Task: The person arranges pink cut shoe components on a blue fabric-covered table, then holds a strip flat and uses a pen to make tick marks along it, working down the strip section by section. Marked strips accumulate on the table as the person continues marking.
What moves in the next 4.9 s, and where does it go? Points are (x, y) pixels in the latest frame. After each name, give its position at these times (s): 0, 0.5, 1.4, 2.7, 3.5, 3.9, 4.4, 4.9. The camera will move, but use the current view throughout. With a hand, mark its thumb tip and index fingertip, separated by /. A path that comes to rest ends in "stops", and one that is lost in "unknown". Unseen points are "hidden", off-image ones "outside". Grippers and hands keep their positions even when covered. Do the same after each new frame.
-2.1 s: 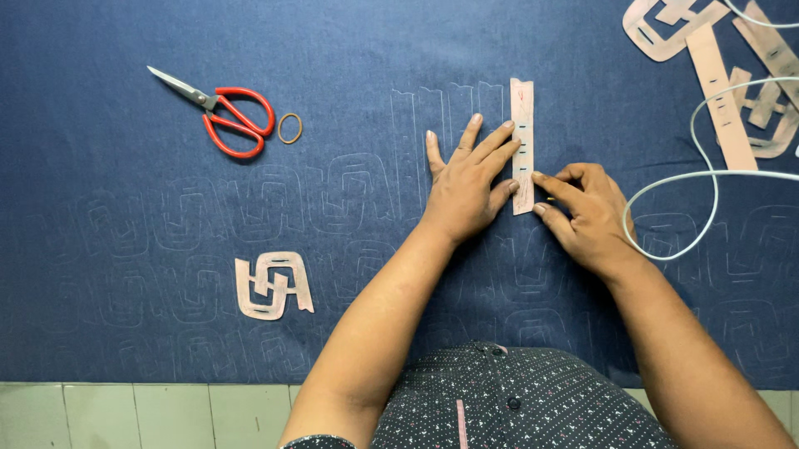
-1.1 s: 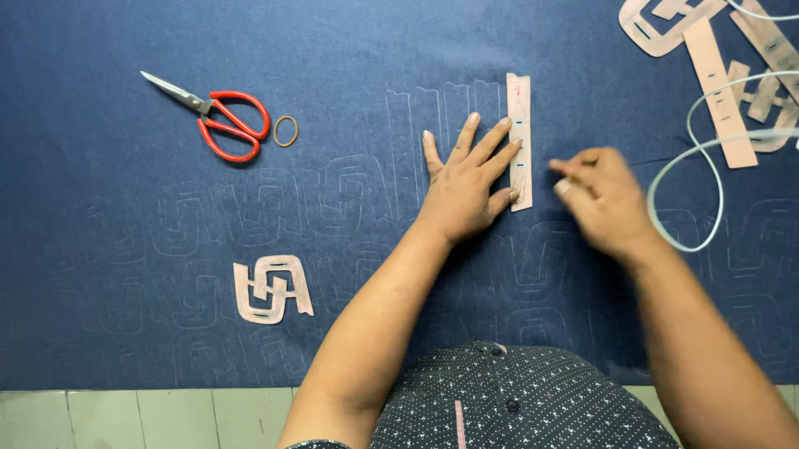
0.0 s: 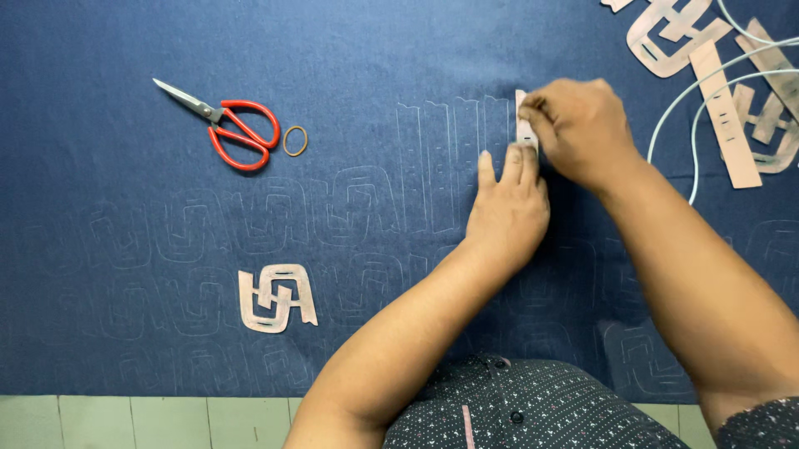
pink slotted template strip with a notched end: (527, 153) (526, 154) (528, 158) (526, 157) (526, 158) (543, 161) (555, 159) (556, 158)
thin gold marking pen: (533, 106) (551, 88) (546, 234) (547, 168) (549, 143) (588, 184) (583, 203) (582, 202)
left hand: (538, 195)/(530, 174) (526, 187)/(527, 173) (517, 186)/(528, 162) (519, 193)/(517, 166) (519, 194)/(518, 167) (535, 197)/(538, 145) (549, 194)/(551, 139) (550, 215)/(556, 141)
right hand: (518, 110)/(523, 110) (545, 84)/(546, 85) (535, 236)/(535, 227) (550, 165)/(551, 163) (546, 142)/(545, 138) (582, 195)/(577, 170) (567, 224)/(572, 181) (565, 226)/(573, 180)

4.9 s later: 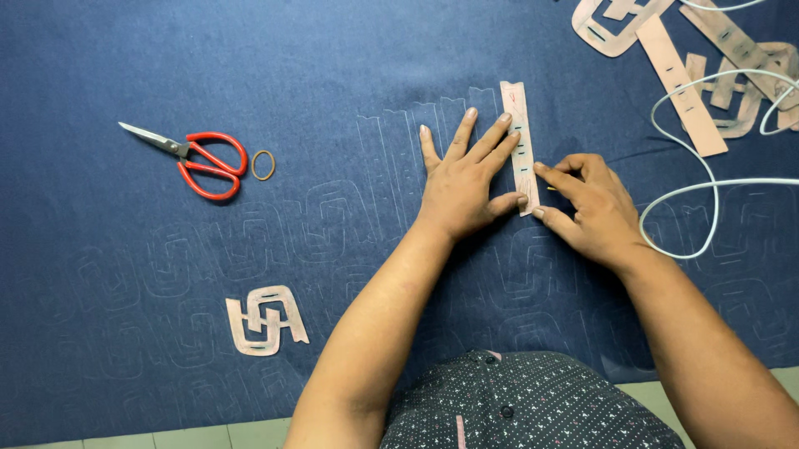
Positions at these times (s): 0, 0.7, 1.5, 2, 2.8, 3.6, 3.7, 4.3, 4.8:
thin gold marking pen: (552, 188) (553, 186) (519, 133) (531, 66) (567, 212) (548, 165) (557, 168) (548, 154) (554, 127)
left hand: (522, 205)/(517, 132) (521, 200)/(515, 129) (538, 188)/(525, 167) (537, 172)/(529, 166) (519, 188)/(525, 150) (515, 174)/(523, 140) (517, 180)/(522, 141) (518, 179)/(514, 152) (517, 181)/(515, 151)
right hand: (539, 215)/(540, 168) (543, 210)/(538, 169) (507, 135)/(513, 131) (517, 62)/(519, 62) (559, 216)/(557, 208) (541, 161)/(543, 159) (548, 166)/(549, 164) (545, 151)/(541, 148) (546, 125)/(544, 121)

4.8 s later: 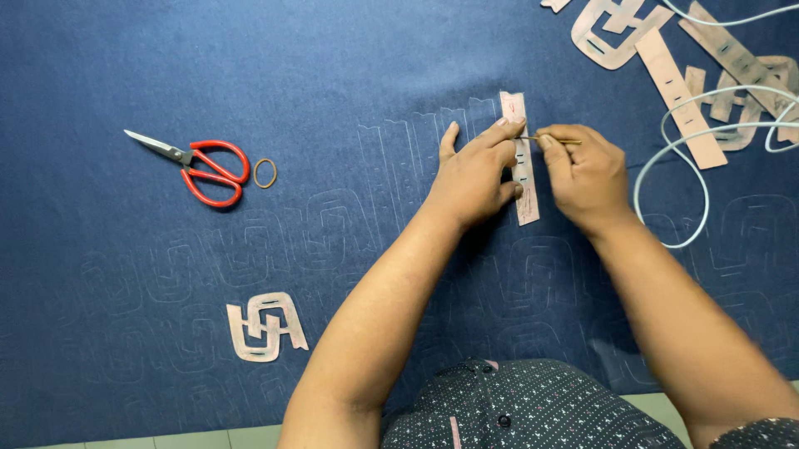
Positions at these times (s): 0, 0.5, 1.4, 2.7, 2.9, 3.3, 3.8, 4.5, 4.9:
pink slotted template strip with a notched end: (521, 157) (521, 160) (527, 156) (549, 154) (616, 102) (554, 147) (549, 152) stops
thin gold marking pen: (553, 140) (588, 196) (714, 61) (616, 91) (603, 130) (586, 182) (582, 186) stops
plain pale pink strip with short slots: (680, 100) (680, 100) (745, 12) (736, 11) stops
left hand: (517, 192)/(515, 162) (516, 193)/(525, 143) (538, 200)/(535, 136) (510, 174)/(503, 129) (505, 171)/(502, 127) (541, 185)/(540, 129) (541, 196)/(542, 142) (544, 198)/(540, 143) (542, 197)/(543, 152)
right hand: (545, 138)/(543, 134) (587, 203)/(585, 182) (685, 89)/(696, 54) (587, 107)/(593, 88) (624, 151)/(637, 143) (575, 198)/(579, 157) (568, 205)/(564, 161) stops

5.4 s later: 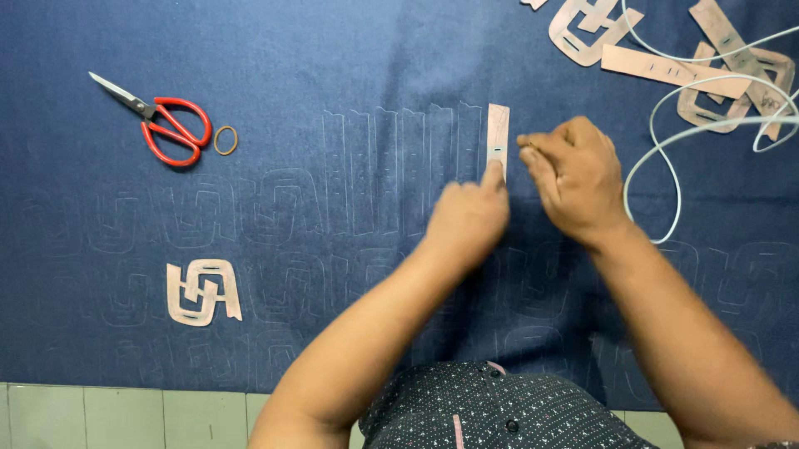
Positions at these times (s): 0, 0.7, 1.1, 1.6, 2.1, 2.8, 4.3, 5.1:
thin gold marking pen: (532, 146) (502, 104) (520, 96) (522, 233) (518, 235) (506, 189) (509, 187) (518, 173)
left hand: (493, 212)/(493, 189) (511, 202)/(502, 184) (504, 190)/(500, 184) (487, 211)/(503, 159) (485, 217)/(497, 153) (484, 168)/(499, 153) (489, 222)/(494, 160) (490, 225)/(487, 175)
right hand: (527, 160)/(524, 148) (491, 111)/(493, 111) (510, 97)/(512, 95) (512, 228)/(516, 219) (512, 240)/(511, 232) (499, 192)/(500, 188) (502, 189)/(501, 183) (518, 173)/(515, 170)

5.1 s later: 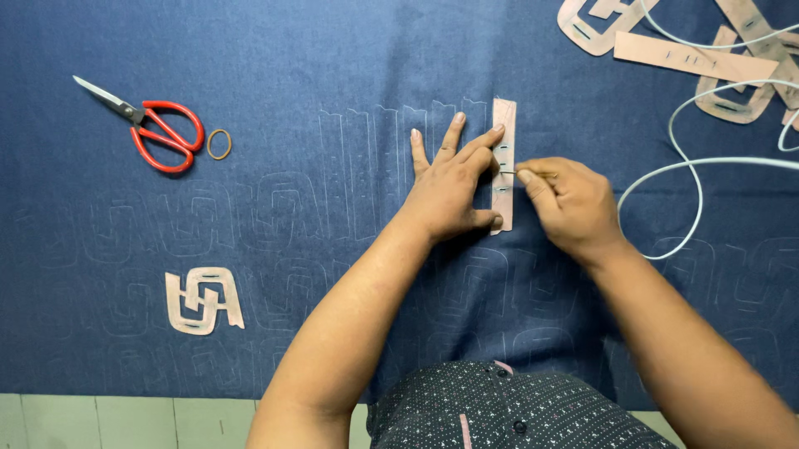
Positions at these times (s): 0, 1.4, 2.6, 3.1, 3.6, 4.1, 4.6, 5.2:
pink slotted template strip with a notched end: (503, 166) (535, 164) stops
thin gold marking pen: (527, 173) (566, 200) (557, 204) (552, 145) (550, 90) (566, 89) (569, 214) (556, 242)
left hand: (497, 226)/(493, 174) (529, 213)/(534, 151) (526, 211)/(537, 167) (543, 209)/(526, 164) (550, 196)/(542, 184) (548, 191)/(542, 187) (529, 192)/(539, 178) (521, 215)/(542, 156)
right hand: (527, 173)/(524, 170) (550, 222)/(557, 181) (541, 234)/(549, 187) (550, 147)/(548, 142) (537, 94)/(542, 95) (557, 87)/(559, 91) (565, 217)/(566, 208) (549, 246)/(548, 238)

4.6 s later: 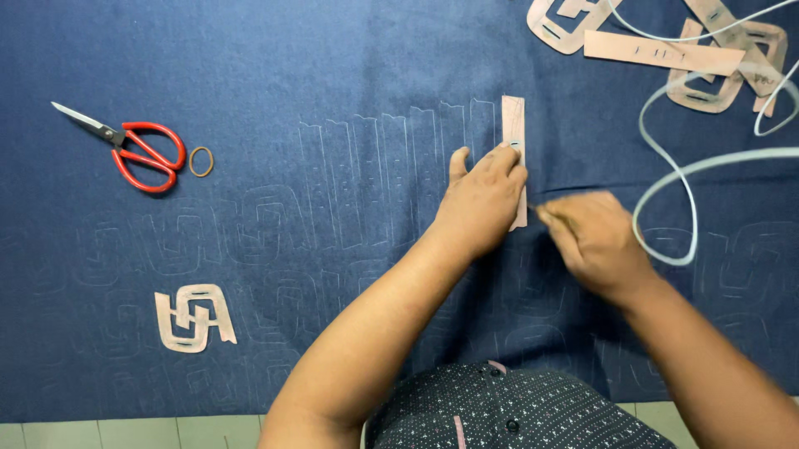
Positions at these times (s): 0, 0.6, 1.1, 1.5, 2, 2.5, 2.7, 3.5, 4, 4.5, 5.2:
thin gold marking pen: (549, 212) (538, 240) (530, 188) (548, 191) (541, 178) (548, 165) (549, 158) (531, 171) stops
left hand: (509, 192)/(518, 177) (503, 215)/(520, 156) (505, 170)/(515, 166) (504, 209)/(516, 167) (507, 211)/(502, 167) (506, 212)/(502, 169) (506, 213)/(503, 170) (495, 280)/(494, 238) (468, 348)/(467, 308) (469, 341)/(469, 306) (474, 331)/(468, 301)
right hand: (544, 215)/(545, 207) (530, 245)/(529, 237) (523, 193)/(522, 187) (539, 191)/(541, 188) (536, 173)/(536, 170) (543, 162)/(543, 159) (541, 156)/(540, 153) (537, 296)/(540, 276) (599, 428)/(601, 430) (638, 437)/(639, 430) (691, 445)/(691, 426)

